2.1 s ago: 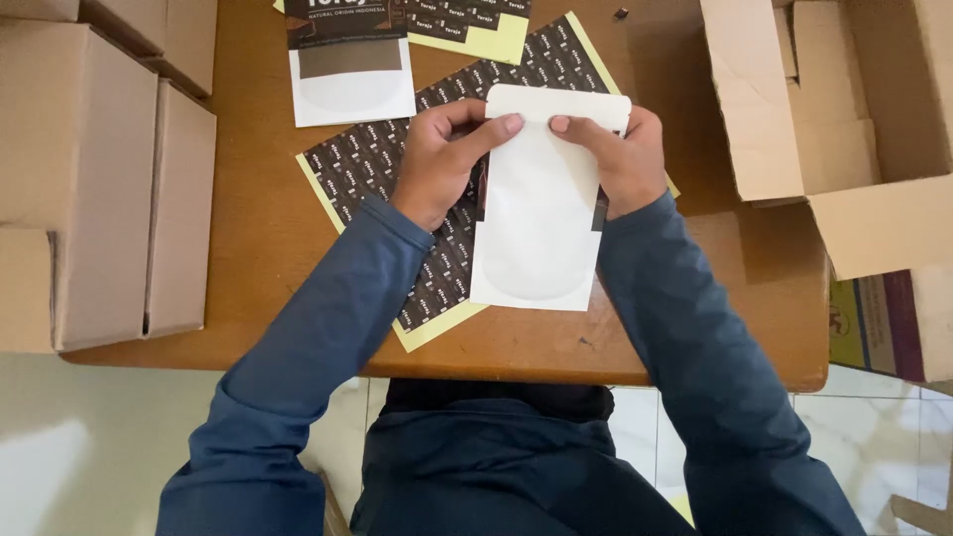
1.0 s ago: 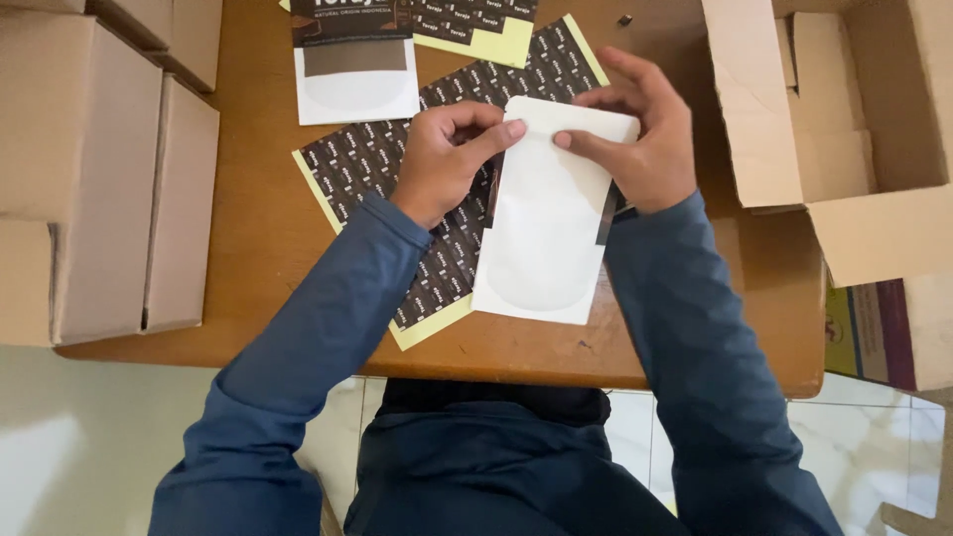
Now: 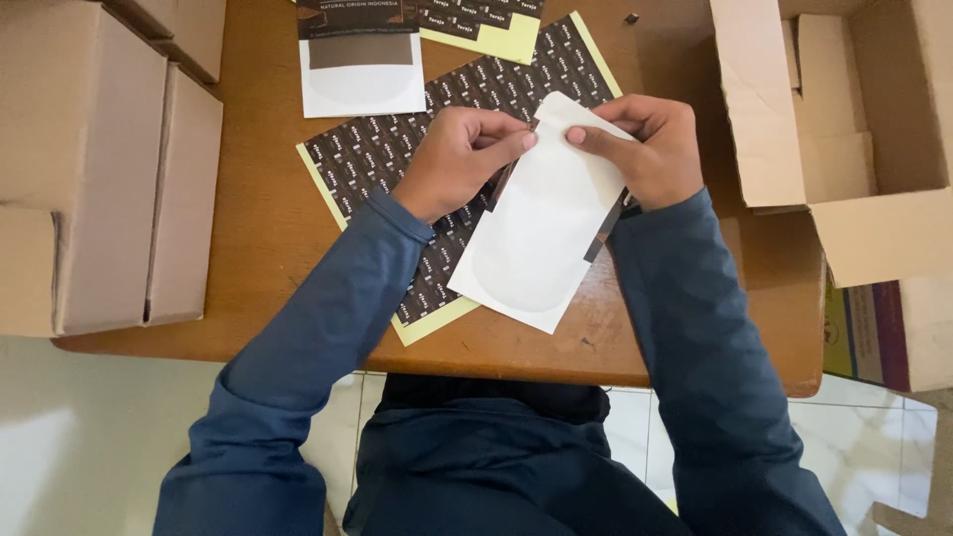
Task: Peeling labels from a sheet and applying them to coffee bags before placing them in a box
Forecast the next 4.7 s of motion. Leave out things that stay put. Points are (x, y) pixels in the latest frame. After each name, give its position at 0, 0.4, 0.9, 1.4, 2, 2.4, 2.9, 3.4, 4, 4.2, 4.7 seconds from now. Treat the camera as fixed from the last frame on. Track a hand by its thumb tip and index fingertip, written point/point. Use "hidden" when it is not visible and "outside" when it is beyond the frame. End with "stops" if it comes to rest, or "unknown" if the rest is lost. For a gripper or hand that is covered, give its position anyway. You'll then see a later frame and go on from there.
white coffee pouch with dark Toraja label: (545, 214) (533, 220) (521, 250) (517, 242) (531, 233) (531, 240) (534, 232) (525, 241) (520, 244) (530, 247) (550, 192)
left hand: (533, 137)/(540, 142) (539, 151)/(536, 159) (538, 178)/(520, 200) (516, 189)/(536, 178) (523, 186)/(541, 169) (541, 170)/(539, 180) (519, 170)/(519, 176) (535, 186)/(529, 187) (518, 200)/(528, 193) (529, 190)/(532, 194) (510, 166)/(521, 153)
right hand: (567, 133)/(580, 127) (567, 153)/(579, 149) (545, 163)/(545, 161) (550, 152)/(551, 153) (547, 161)/(556, 165) (548, 168)/(555, 169) (578, 154)/(570, 161) (563, 170)/(550, 162) (561, 170)/(546, 139) (559, 170)/(550, 130) (698, 51)/(617, 81)

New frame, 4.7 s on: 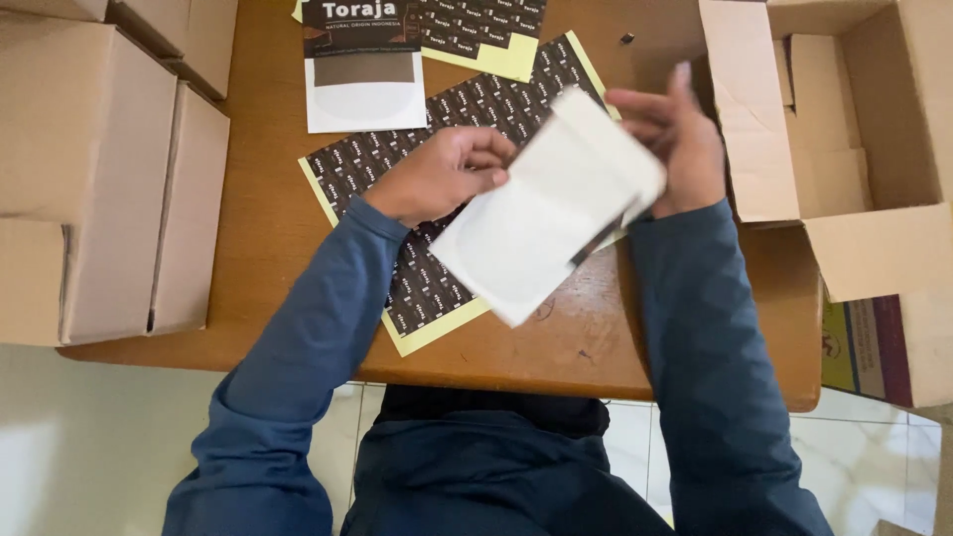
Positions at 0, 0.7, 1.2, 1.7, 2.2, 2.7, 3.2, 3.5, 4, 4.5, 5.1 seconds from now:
white coffee pouch with dark Toraja label: (545, 205) (537, 189) (513, 259) (517, 252) (523, 243) (523, 247) (524, 242) (528, 237) (518, 227) (508, 212) (518, 236)
left hand: (506, 180)/(517, 168) (503, 121)/(483, 75) (546, 177)/(512, 174) (525, 158)/(515, 163) (517, 126)/(511, 160) (525, 133)/(513, 165) (521, 135)/(507, 162) (520, 128)/(509, 158) (511, 114)/(505, 143) (491, 94)/(491, 126) (533, 171)/(510, 162)
right hand: (686, 72)/(610, 99) (565, 138)/(593, 153) (509, 203)/(527, 197) (529, 186)/(530, 185) (535, 183)/(532, 183) (542, 175)/(538, 176) (534, 171)/(532, 177) (555, 168)/(536, 173) (556, 165)/(539, 171) (569, 162)/(544, 166) (529, 186)/(533, 191)

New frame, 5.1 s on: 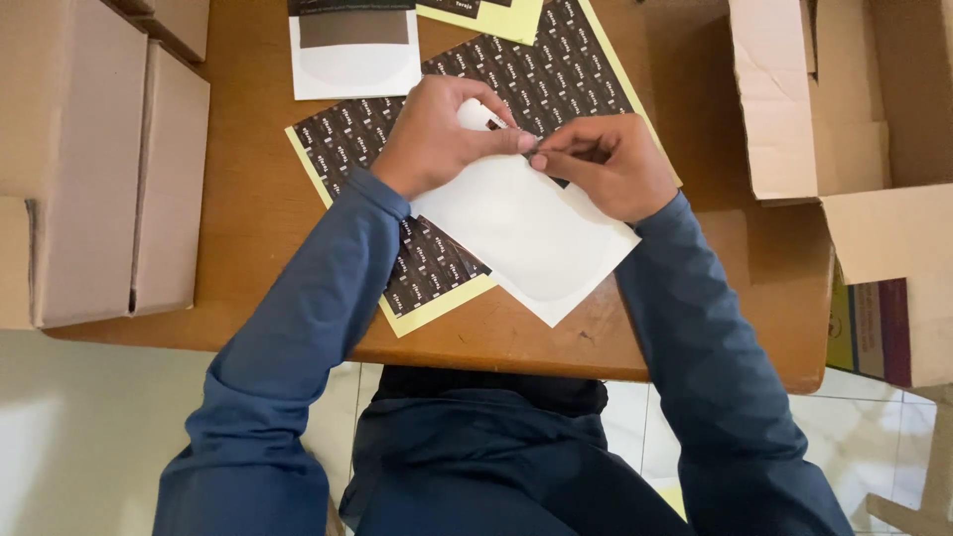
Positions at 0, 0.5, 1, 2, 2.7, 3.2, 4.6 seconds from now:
white coffee pouch with dark Toraja label: (518, 213) (516, 197) (522, 217) (520, 210) (513, 207) (510, 206) (540, 176)
left hand: (535, 143)/(510, 133) (495, 102)/(516, 75) (527, 135)/(531, 103) (526, 128)/(525, 96) (517, 125)/(515, 90) (529, 121)/(514, 92) (529, 108)/(521, 99)
right hand: (530, 159)/(534, 164) (554, 158)/(540, 136) (535, 165)/(538, 162) (532, 166)/(552, 181) (542, 182)/(541, 182) (543, 173)/(532, 171) (546, 141)/(550, 115)

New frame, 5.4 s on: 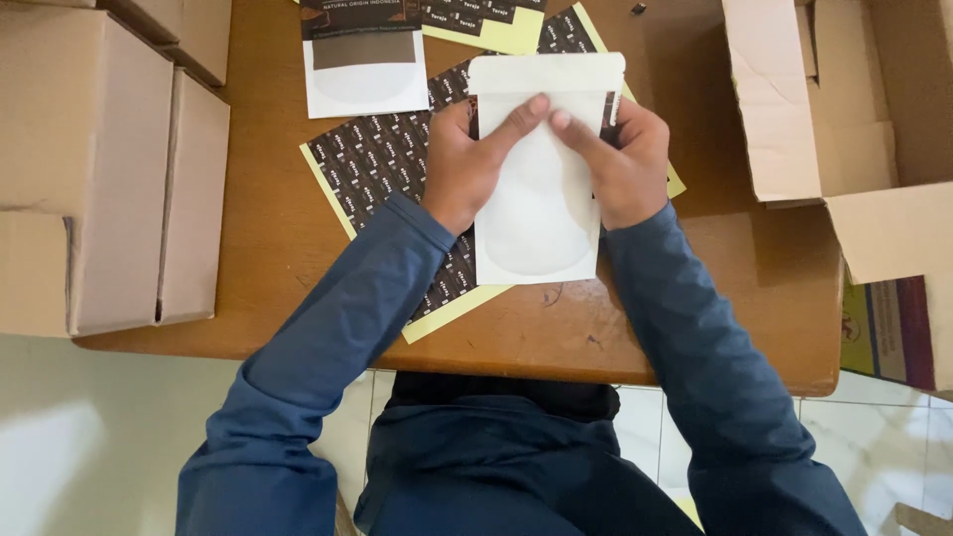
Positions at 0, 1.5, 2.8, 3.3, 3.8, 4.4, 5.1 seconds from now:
white coffee pouch with dark Toraja label: (542, 167) (559, 131) (552, 101) (547, 88) (539, 76) (545, 59) (553, 53)
left hand: (540, 104)/(541, 99) (551, 115)/(550, 116) (518, 93)/(512, 130) (509, 85)/(475, 150) (518, 91)/(530, 113) (522, 94)/(523, 135) (519, 94)/(499, 153)
right hand: (555, 117)/(556, 101) (620, 80)/(623, 146) (609, 85)/(590, 127) (599, 89)/(589, 136) (576, 100)/(592, 155) (581, 98)/(565, 122) (598, 89)/(573, 118)

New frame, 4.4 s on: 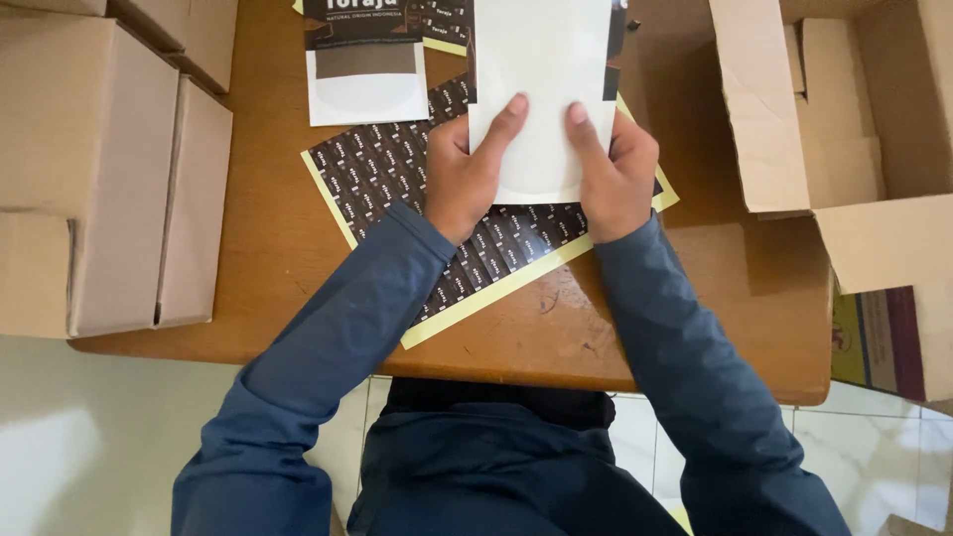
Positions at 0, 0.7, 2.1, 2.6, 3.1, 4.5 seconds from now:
white coffee pouch with dark Toraja label: (542, 71) (550, 66) (560, 49) (560, 49) (565, 50) (581, 57)
left hand: (520, 105)/(521, 144) (518, 105)/(497, 162) (544, 132)/(537, 112) (502, 101)/(531, 124) (506, 100)/(538, 116) (535, 129)/(532, 106)
right hand: (577, 110)/(561, 132) (594, 101)/(569, 128) (608, 99)/(599, 140) (604, 98)/(574, 110) (619, 97)/(584, 106) (584, 110)/(622, 87)

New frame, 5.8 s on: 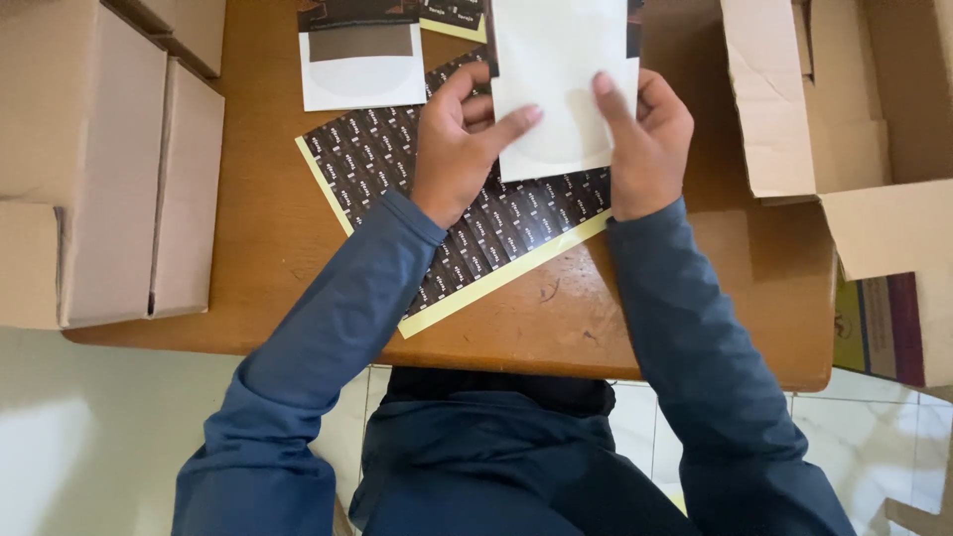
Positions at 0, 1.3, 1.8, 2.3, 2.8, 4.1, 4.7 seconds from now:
white coffee pouch with dark Toraja label: (563, 57) (578, 39) (674, 32) (641, 78) (656, 67) outside outside
open cardboard box: (858, 97) (858, 97) (858, 97) (661, 13) (589, 31) outside outside
left hand: (538, 112)/(511, 75) (536, 60)/(537, 40) (543, 30)/(581, 99) (579, 86)/(573, 78) (453, 73)/(467, 54) outside outside
right hand: (602, 78)/(600, 86) (612, 212)/(604, 150) (665, 183)/(710, 114) (717, 146)/(714, 108) (755, 114)/(709, 83) (572, 162)/(618, 61) (526, 88)/outside

